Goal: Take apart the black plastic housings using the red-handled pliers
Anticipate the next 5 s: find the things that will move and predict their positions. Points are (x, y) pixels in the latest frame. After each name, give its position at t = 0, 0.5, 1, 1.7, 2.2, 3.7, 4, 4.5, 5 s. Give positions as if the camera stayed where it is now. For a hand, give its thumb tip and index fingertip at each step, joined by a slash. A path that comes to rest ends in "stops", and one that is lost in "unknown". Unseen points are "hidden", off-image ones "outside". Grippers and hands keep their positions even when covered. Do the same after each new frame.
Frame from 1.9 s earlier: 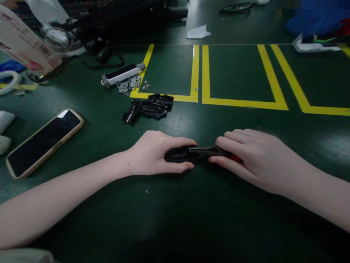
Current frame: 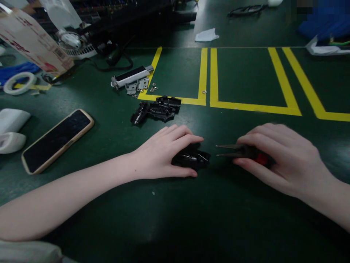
red-handled pliers: (249, 152) (291, 131) (339, 128) (320, 139) (291, 151) (243, 158) (250, 158) (236, 165) (232, 167)
black plastic housing: (190, 158) (196, 152) (230, 127) (238, 109) stops
black plastic housing: (161, 113) (161, 113) (161, 113) (161, 113) (166, 111) (184, 162) (195, 174) (186, 173) (186, 172)
left hand: (196, 174)/(202, 140) (195, 161)/(199, 143) (226, 135)/(225, 121) (198, 124)/(203, 75) (176, 123)/(179, 95) (196, 181)/(196, 157) (201, 201)/(205, 166) (192, 180)/(192, 165) (201, 186)/(192, 163)
right hand: (234, 157)/(237, 147) (269, 135)/(267, 130) (335, 131)/(302, 125) (308, 145)/(288, 132) (279, 156)/(266, 137) (234, 169)/(231, 153) (237, 170)/(234, 155) (227, 174)/(232, 164) (225, 176)/(229, 166)

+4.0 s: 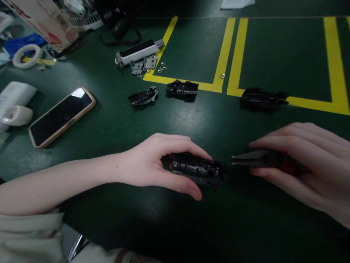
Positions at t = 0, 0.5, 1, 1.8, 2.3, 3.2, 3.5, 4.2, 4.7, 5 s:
red-handled pliers: (271, 159) (249, 165) (243, 167) (236, 164) (243, 162) (255, 172) (255, 172) (254, 170) (256, 172) (256, 173)
black plastic housing: (197, 169) (187, 167) (188, 165) (184, 166) (182, 163) (186, 166) (188, 166) (187, 162) stops
left hand: (200, 199)/(211, 162) (193, 175)/(195, 159) (202, 183)/(196, 157) (201, 186)/(194, 157) (197, 177)/(194, 153) (200, 182)/(196, 155) (201, 186)/(200, 155) (200, 180)/(198, 157) (203, 185)/(200, 156) (203, 190)/(199, 160)
right hand: (249, 171)/(248, 154) (235, 173)/(243, 163) (232, 176)/(238, 165) (229, 176)/(233, 144) (248, 185)/(246, 140) (255, 188)/(257, 158) (255, 188)/(253, 158) (254, 186)/(257, 158) (257, 186)/(255, 159) (259, 192)/(254, 161)

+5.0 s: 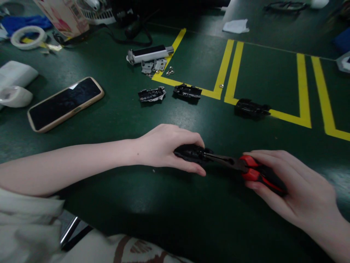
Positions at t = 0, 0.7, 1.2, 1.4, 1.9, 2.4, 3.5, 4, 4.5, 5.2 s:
red-handled pliers: (246, 167) (245, 169) (244, 172) (244, 172) (239, 165) (235, 163) (253, 171) (257, 175) (251, 177) (253, 177)
black plastic housing: (192, 153) (192, 157) (191, 162) (191, 162) (193, 156) (190, 153) (194, 167) (204, 179) (206, 178) (205, 174)
left hand: (204, 177)/(200, 154) (203, 178)/(200, 155) (202, 183)/(199, 160) (201, 184)/(198, 159) (201, 170)/(200, 149) (199, 167)/(200, 146) (204, 181)/(202, 168) (216, 199)/(208, 180) (219, 202)/(212, 178) (218, 208)/(209, 173)
right hand: (247, 181)/(244, 157) (243, 178)/(244, 153) (239, 186)/(243, 159) (240, 187)/(242, 161) (238, 179)/(239, 154) (225, 178)/(232, 140) (262, 173)/(247, 163) (271, 173)/(250, 161) (262, 171)/(244, 164) (266, 168)/(247, 164)

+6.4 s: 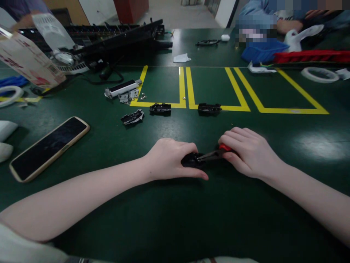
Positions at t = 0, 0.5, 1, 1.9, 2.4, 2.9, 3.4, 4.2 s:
left hand: (209, 182)/(194, 159) (203, 180)/(195, 158) (204, 179)/(198, 159) (202, 171)/(197, 156) (202, 171)/(199, 154) (202, 176)/(202, 156) (202, 177)/(203, 159) (200, 167)/(197, 150)
right hand: (220, 151)/(221, 150) (210, 165)/(222, 153) (210, 161)/(222, 153) (210, 159)/(223, 151) (211, 159)/(224, 152) (212, 160)/(224, 153) (213, 162)/(224, 153) (210, 158)/(224, 151)

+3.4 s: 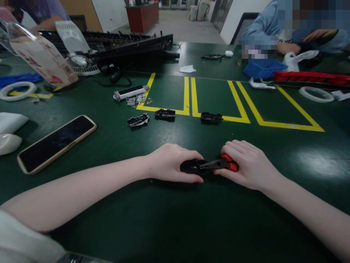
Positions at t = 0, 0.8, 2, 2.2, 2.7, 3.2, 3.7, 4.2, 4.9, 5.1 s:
black plastic housing: (192, 167) (191, 162) (190, 167) (189, 167) (190, 164) stops
left hand: (202, 183)/(203, 165) (200, 173)/(198, 156) (198, 181)/(198, 165) (197, 179)/(198, 164) (198, 176)/(197, 161) (197, 177)/(198, 162) (197, 176)/(198, 160) (194, 174)/(196, 158) (195, 175)/(195, 161) (195, 175)/(194, 161)

